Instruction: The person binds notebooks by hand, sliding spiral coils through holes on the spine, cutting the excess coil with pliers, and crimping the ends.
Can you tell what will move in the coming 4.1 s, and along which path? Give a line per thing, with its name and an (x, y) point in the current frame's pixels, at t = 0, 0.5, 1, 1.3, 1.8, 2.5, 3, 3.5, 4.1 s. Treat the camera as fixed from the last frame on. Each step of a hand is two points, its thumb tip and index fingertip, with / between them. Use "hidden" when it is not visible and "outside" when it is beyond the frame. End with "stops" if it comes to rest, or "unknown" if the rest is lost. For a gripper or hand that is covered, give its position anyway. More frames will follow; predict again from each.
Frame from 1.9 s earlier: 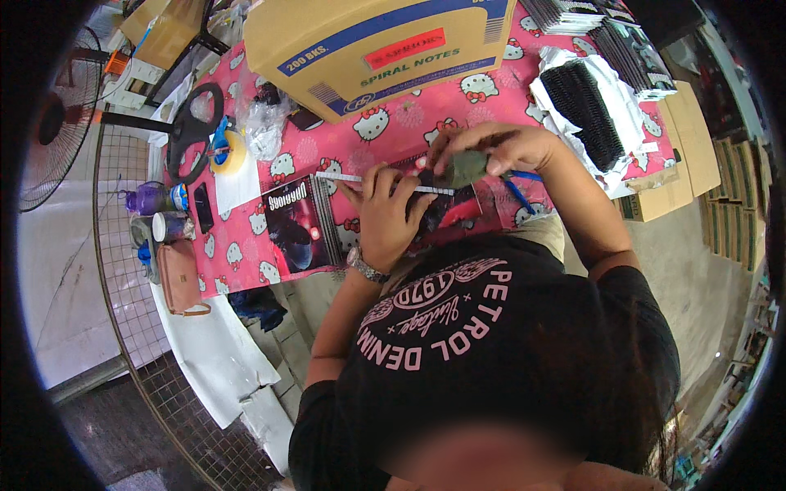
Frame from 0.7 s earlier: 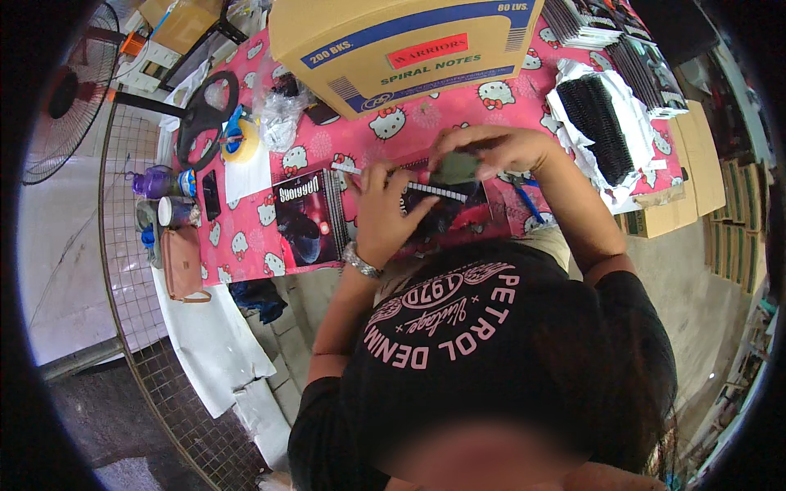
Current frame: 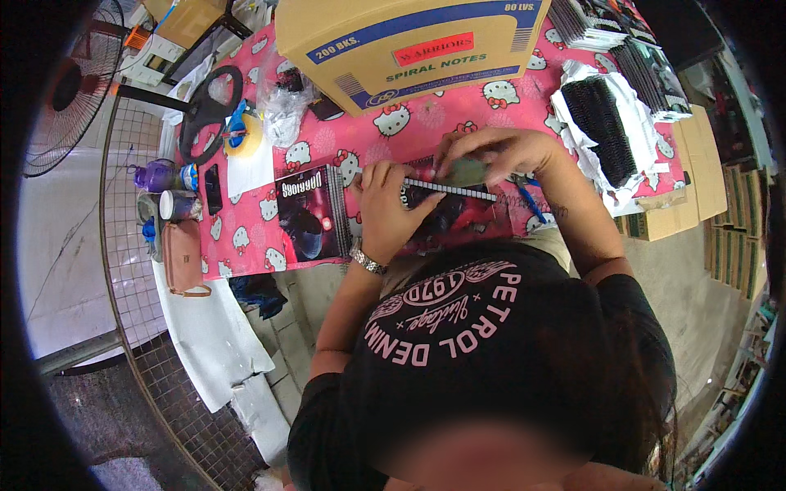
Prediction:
dark green rubber pad: (465, 172) (434, 168) (514, 129) stops
blue-handled pliers: (526, 194) (526, 194) (526, 194) (527, 195) (425, 208) (513, 187) (538, 204) stops
Warriors notebook: (427, 196) (425, 196) (430, 169) (432, 164) (438, 157) (294, 204) (304, 215) (304, 212) (312, 213)
Warriors notebook: (452, 217) (452, 217) (452, 217) (452, 217) (452, 217) (452, 217) (452, 217) (452, 217) (452, 191)
left hand: (437, 197)/(414, 177) (396, 188)/(381, 170) (379, 182)/(373, 174) (386, 187)/(379, 177) (392, 192)/(389, 176) (268, 246)/(271, 251) (282, 251)/(280, 256) (283, 233)/(274, 240) (444, 158)/(442, 148)
right hand: (481, 186)/(442, 173) (455, 187)/(421, 170) (510, 146)/(517, 111) (528, 211)/(534, 183) (442, 223)/(425, 183) (520, 198)/(520, 173) (605, 124)/(617, 117) (608, 123)/(611, 118) (611, 119)/(612, 115)

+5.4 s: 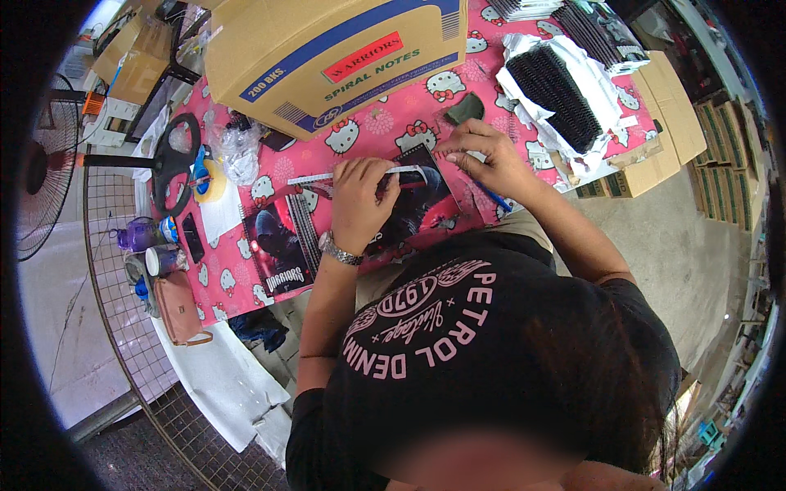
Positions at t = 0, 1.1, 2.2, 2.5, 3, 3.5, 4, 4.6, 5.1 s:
black spiral coil: (473, 176) (468, 180) (470, 167) (468, 167) hidden hidden hidden hidden (455, 187)
left hand: (395, 178)/(391, 168) (397, 173)/(389, 163) (398, 176)/(390, 165) (400, 175)/(390, 166) (409, 177)/(411, 163) (408, 178)/(405, 164) (412, 178)/(407, 168) (412, 183)/(409, 165) (412, 190)/(408, 172)
right hand: (452, 159)/(440, 149) (457, 162)/(429, 151) (442, 167)/(420, 156) (438, 174)/(418, 162) (434, 172)/(425, 151) (423, 178)/(420, 161) (427, 174)/(420, 163) (441, 184)/(429, 165) (432, 161)/(429, 148)

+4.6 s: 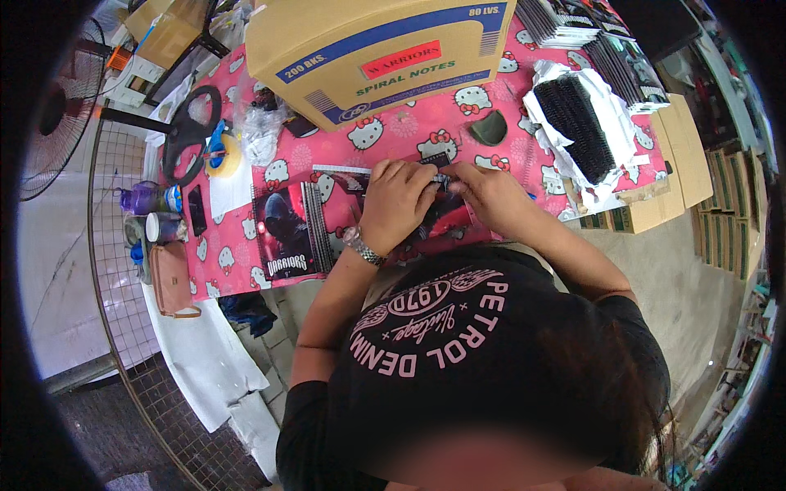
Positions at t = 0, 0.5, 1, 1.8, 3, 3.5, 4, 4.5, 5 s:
dark green rubber pad: (489, 128) (489, 128) (447, 177) (436, 189) (419, 175) (398, 166) (376, 164) (390, 148) (467, 126)
Warriors notebook: (375, 180) (378, 184) (387, 185) (390, 191) (398, 197) (400, 196) (412, 188) (409, 183) (379, 168)
black spiral coil: hidden (472, 198) (464, 197) (447, 202) (425, 193) (411, 182) (411, 174) (430, 159) (374, 144)
left hand: (432, 188)/(432, 170) (431, 195)/(430, 177) (427, 199)/(412, 184) (431, 210)/(414, 188) (409, 200)/(390, 181) (392, 194)/(376, 173) (379, 179)/(363, 161) (381, 174)/(366, 160) (358, 190)/(354, 187)
right hand: (460, 193)/(451, 172) (454, 169)/(452, 157) (462, 191)/(437, 177) (462, 196)/(432, 188) (431, 190)/(407, 176) (416, 182)/(393, 169) (397, 162)/(370, 154) (397, 147)/(376, 148) (487, 166)/(489, 134)

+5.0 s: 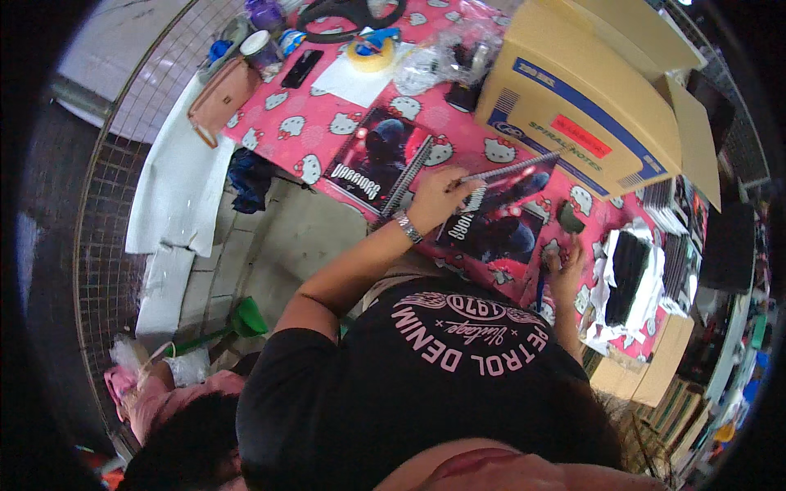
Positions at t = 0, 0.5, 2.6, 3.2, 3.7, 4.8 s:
blue-handled pliers: (542, 282) (562, 261) (557, 278) stops
Warriors notebook: (506, 188) (511, 185) (378, 159) stops
Warriors notebook: (497, 233) (497, 233) (497, 233) (497, 233) (503, 231) (518, 210)
black spiral coil: (511, 168) (516, 167) (405, 176) stops
black spiral coil: hidden hidden hidden hidden (582, 221) (558, 248)
left hand: (477, 187)/(473, 181) (481, 179)/(477, 170) (364, 155)/(364, 129) (364, 149)/(365, 126) (514, 204)/(514, 197) (534, 233)/(539, 221)
right hand: (550, 253)/(571, 234) (549, 263)/(562, 247) (601, 261)/(604, 255) (612, 247)/(615, 235) (579, 234)/(578, 221) (551, 247)/(555, 233)

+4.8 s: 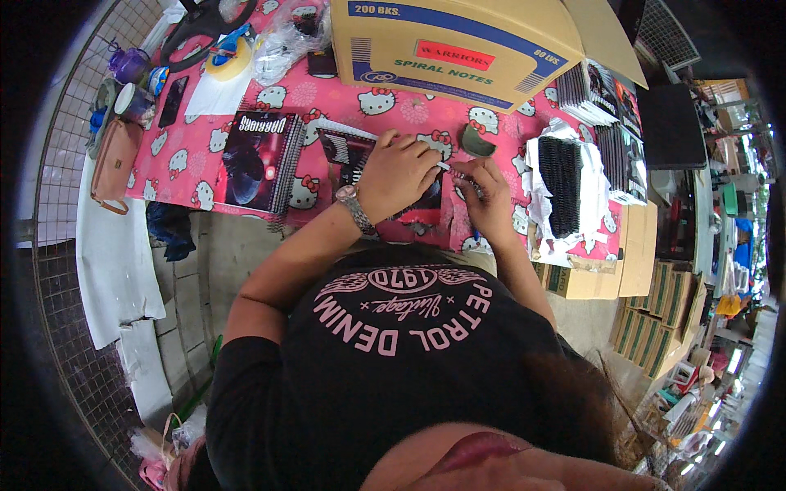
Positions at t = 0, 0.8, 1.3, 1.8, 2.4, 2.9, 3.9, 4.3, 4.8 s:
dark green rubber pad: (476, 142) (472, 140) (453, 171) (463, 181) (458, 176) (414, 153) (420, 152) (490, 137) (481, 142)
blue-handled pliers: (479, 211) (479, 211) (479, 211) (479, 211) (479, 211) (479, 211) hidden hidden (501, 195)
Warriors notebook: (381, 160) (383, 158) (387, 162) (390, 162) (390, 154) (401, 158) (426, 164) (420, 131) (408, 141)
black spiral coil: (467, 179) (450, 183) (438, 185) (440, 186) (434, 176) (425, 158) (437, 150) (427, 114) (409, 124)
left hand: (434, 173)/(435, 159) (406, 172)/(417, 157) (419, 191)/(412, 170) (420, 192)/(415, 161) (414, 189)/(410, 156) (395, 164)/(387, 136) (392, 149)/(387, 129) (377, 141)/(369, 131) (362, 156)/(356, 140)
right hand: (459, 181)/(457, 165) (465, 140)/(482, 132) (479, 194)/(446, 171) (458, 189)/(437, 165) (457, 189)/(428, 160) (448, 166)/(418, 143) (442, 146)/(408, 124) (487, 140)/(498, 122) (487, 198)/(499, 180)

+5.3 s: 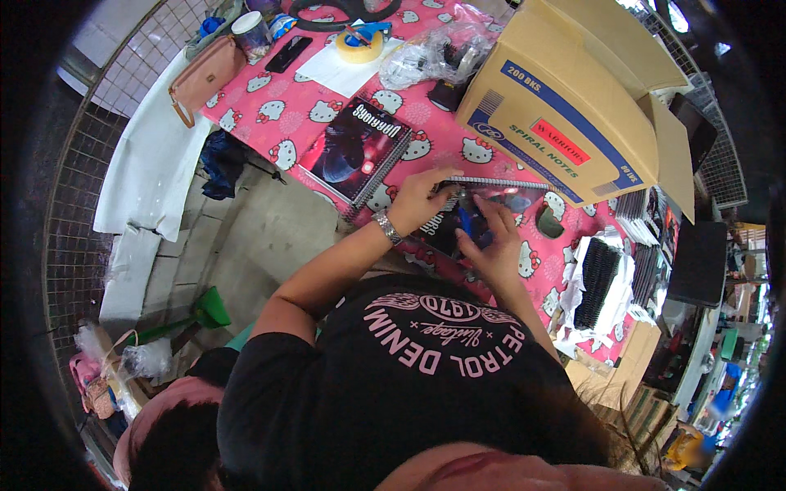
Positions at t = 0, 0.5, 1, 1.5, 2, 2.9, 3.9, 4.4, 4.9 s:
blue-handled pliers: (467, 218) (463, 221) (458, 234) (519, 286) (523, 284) (523, 284) (523, 284) (523, 284) hidden
Warriors notebook: (495, 196) (495, 193) (488, 188) (342, 141) (350, 145) (358, 144) stops
Warriors notebook: (448, 231) (448, 231) (448, 231) (448, 231) (448, 231) (475, 225) (461, 215) stops
black spiral coil: (496, 183) (498, 179) (490, 173) (313, 125) (325, 127) (342, 121) hidden hidden hidden
left hand: (455, 190)/(457, 172) (443, 191)/(451, 177) (437, 189)/(450, 175) (299, 142)/(294, 135) (308, 150)/(302, 142) (493, 211)/(495, 202) (515, 227)/(515, 210) stops
right hand: (462, 234)/(479, 198) (458, 234)/(474, 202) (459, 229)/(449, 216) (534, 272)/(548, 259) (594, 265)/(604, 262) (604, 267)/(609, 263) (615, 255)/(619, 249) (612, 239)/(617, 226) (533, 238)/(533, 224)

